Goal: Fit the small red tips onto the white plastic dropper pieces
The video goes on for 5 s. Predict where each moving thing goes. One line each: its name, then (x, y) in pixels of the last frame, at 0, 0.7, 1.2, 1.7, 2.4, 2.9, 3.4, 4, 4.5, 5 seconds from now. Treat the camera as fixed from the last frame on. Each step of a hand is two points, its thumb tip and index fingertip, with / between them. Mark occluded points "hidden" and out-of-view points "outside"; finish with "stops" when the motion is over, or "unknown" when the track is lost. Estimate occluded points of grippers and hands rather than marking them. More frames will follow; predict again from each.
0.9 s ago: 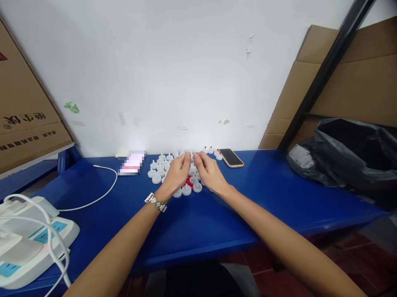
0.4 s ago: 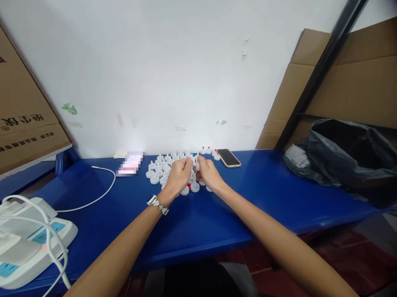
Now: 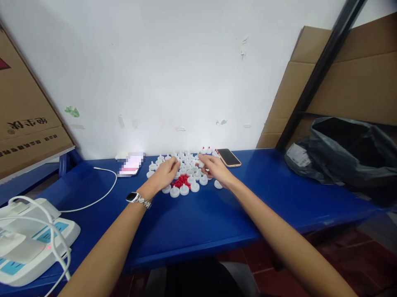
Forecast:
white plastic dropper piece: (200, 164) (204, 178) hidden hidden hidden hidden hidden hidden hidden hidden
white plastic dropper piece: (217, 156) (217, 156) (217, 156) (209, 157) (193, 160) (192, 161) (199, 167) (198, 165) (192, 162) (208, 163)
left hand: (179, 163)/(176, 170) (196, 174)/(195, 178) (203, 165)/(202, 168) (220, 151)/(220, 152) (192, 159)/(189, 165) (189, 154)/(188, 166) (194, 158)/(189, 171) (191, 156)/(189, 169) (187, 156)/(186, 168) (174, 152)/(174, 164)
right hand: (199, 155)/(199, 166) (207, 183)/(205, 176) (216, 186)/(212, 174) (226, 169)/(226, 164) (196, 152)/(196, 166) (193, 162)/(193, 159) (199, 156)/(202, 171) (197, 157)/(202, 172) (192, 167)/(196, 163) (207, 158)/(205, 161)

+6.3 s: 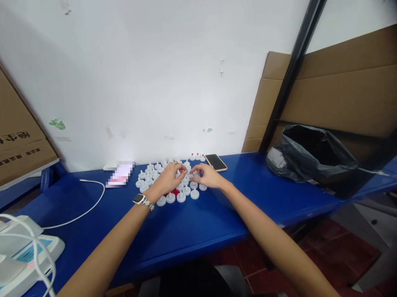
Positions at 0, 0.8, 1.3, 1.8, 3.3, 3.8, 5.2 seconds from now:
white plastic dropper piece: (203, 158) (202, 157) (172, 167) hidden (188, 172) (193, 183) hidden
left hand: (186, 171)/(187, 173) (200, 153)/(201, 154) (173, 167)/(172, 172) (182, 175)/(182, 180) (177, 179)/(175, 180) (189, 186)/(187, 187) (192, 154)/(193, 153)
right hand: (193, 176)/(192, 174) (205, 160)/(206, 162) (175, 165)/(175, 168) (182, 168)/(183, 176) (184, 173)/(186, 172) (191, 177)/(192, 176) (199, 162)/(199, 164)

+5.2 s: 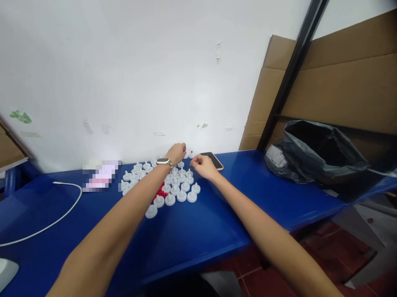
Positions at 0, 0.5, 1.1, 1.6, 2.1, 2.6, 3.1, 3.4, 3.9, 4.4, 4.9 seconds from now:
white plastic dropper piece: (185, 154) (162, 173) (158, 176) (166, 180) (169, 211) hidden hidden hidden hidden hidden hidden
white plastic dropper piece: (191, 155) (191, 155) (191, 155) (191, 155) (191, 155) (191, 155) (188, 154) (177, 162) (171, 169) (164, 179) (175, 181)
left hand: (184, 153)/(185, 152) (165, 171)/(164, 173) (155, 163)/(154, 178) (158, 185)/(158, 183) (162, 183)/(162, 185) (174, 167)/(175, 170) (185, 153)/(186, 155) (174, 159)/(176, 160) (163, 174)/(163, 181) (161, 168)/(160, 183) (168, 170)/(169, 185)
right hand: (192, 162)/(192, 165) (168, 169)/(168, 171) (164, 179)/(164, 173) (168, 179)/(168, 178) (175, 207)/(174, 208) (188, 162)/(189, 162) (191, 155)/(191, 155) (181, 159)/(181, 158) (164, 180)/(164, 177) (162, 182)/(162, 180) (171, 176)/(175, 180)

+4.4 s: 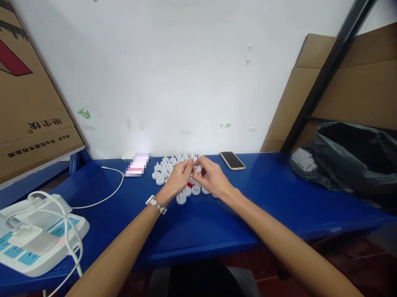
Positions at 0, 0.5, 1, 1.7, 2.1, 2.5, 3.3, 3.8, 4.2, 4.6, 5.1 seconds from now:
pile of white dropper pieces: (179, 172) (179, 172) (179, 172) (179, 172) (179, 172) (179, 172) (179, 172) (180, 172) (183, 167) (186, 165) (187, 165)
pile of small red tips: (190, 185) (190, 185) (190, 185) (190, 185) (190, 185) (190, 185) (190, 185) (180, 182) (180, 177) (185, 173) (186, 172)
white plastic dropper piece: (197, 168) (207, 171) (209, 172) (208, 167) (204, 173) (203, 172) hidden hidden hidden hidden hidden
left hand: (194, 159)/(192, 172) (201, 161)/(200, 174) (203, 170)/(199, 177) (186, 171)/(184, 174) (193, 175)/(194, 175) (202, 178)/(202, 177) (193, 168)/(194, 166) (184, 200)/(171, 167) (188, 188)/(173, 164) (190, 180)/(176, 161) (185, 171)/(177, 159)
right hand: (196, 171)/(196, 169) (203, 167)/(206, 171) (203, 169)/(208, 174) (203, 167)/(203, 165) (207, 171)/(207, 172) (209, 172)/(210, 173) (202, 176)/(202, 169) (187, 200)/(190, 171) (187, 188)/(190, 166) (189, 180)/(192, 162) (192, 174)/(194, 161)

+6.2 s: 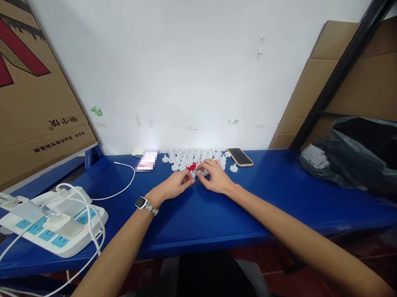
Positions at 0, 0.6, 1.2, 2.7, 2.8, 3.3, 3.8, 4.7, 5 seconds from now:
white plastic dropper piece: (193, 175) (193, 175) (193, 175) (191, 167) (192, 167) (193, 169) (194, 170) (204, 183) (205, 183)
small red tip: hidden (193, 165) (194, 165) (198, 163) (199, 163) (199, 165) (198, 166) (204, 176) hidden
left hand: (197, 181)/(193, 183) (191, 169)/(190, 168) (195, 169)/(193, 165) (197, 168)/(196, 164) (198, 168)/(196, 164) (199, 170)/(197, 167) (200, 171)/(198, 168) (186, 168)/(185, 168) (188, 175)/(188, 176)
right hand: (199, 174)/(197, 172) (195, 170)/(195, 169) (194, 166)/(195, 167) (199, 160)/(202, 163) (199, 161)/(202, 164) (200, 161)/(202, 163) (199, 162)/(204, 165) (204, 176)/(205, 177) (198, 170)/(199, 167)

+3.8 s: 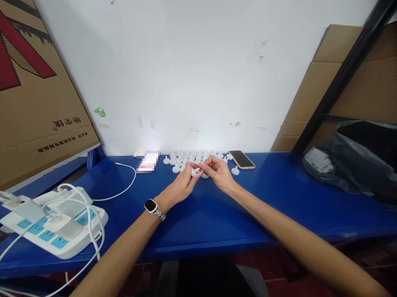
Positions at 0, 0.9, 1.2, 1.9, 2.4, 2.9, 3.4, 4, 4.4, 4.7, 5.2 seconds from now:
white plastic dropper piece: (195, 172) (205, 185) (206, 185) (206, 185) (206, 185) (206, 185) (206, 185) (206, 185) (206, 185) (206, 185) hidden
white plastic dropper piece: hidden (183, 175) (183, 176) (182, 174) (182, 176) (185, 174) (192, 173) (194, 173) (197, 177) (199, 181) hidden
small red tip: (200, 168) (205, 178) hidden hidden hidden (206, 180) (206, 180) (206, 180) hidden hidden hidden
small red tip: hidden hidden hidden (195, 185) (193, 186) (195, 175) (196, 167) (199, 169) (198, 170) (199, 174) hidden
left hand: (201, 173)/(199, 170) (187, 170)/(187, 170) (189, 177)/(189, 178) (189, 173)/(188, 173) (184, 167)/(182, 174) (192, 175)/(189, 177) (200, 175)/(197, 177) (201, 174)/(198, 173) (185, 164)/(185, 162) (186, 171)/(184, 171) (179, 168)/(178, 169)
right hand: (200, 164)/(205, 168) (205, 178)/(206, 179) (199, 172)/(200, 169) (191, 169)/(191, 170) (193, 188)/(196, 184) (197, 178)/(197, 177) (198, 168)/(199, 168) (198, 168)/(203, 170) (198, 173)/(201, 174) (199, 173)/(199, 174) (184, 193)/(188, 188)

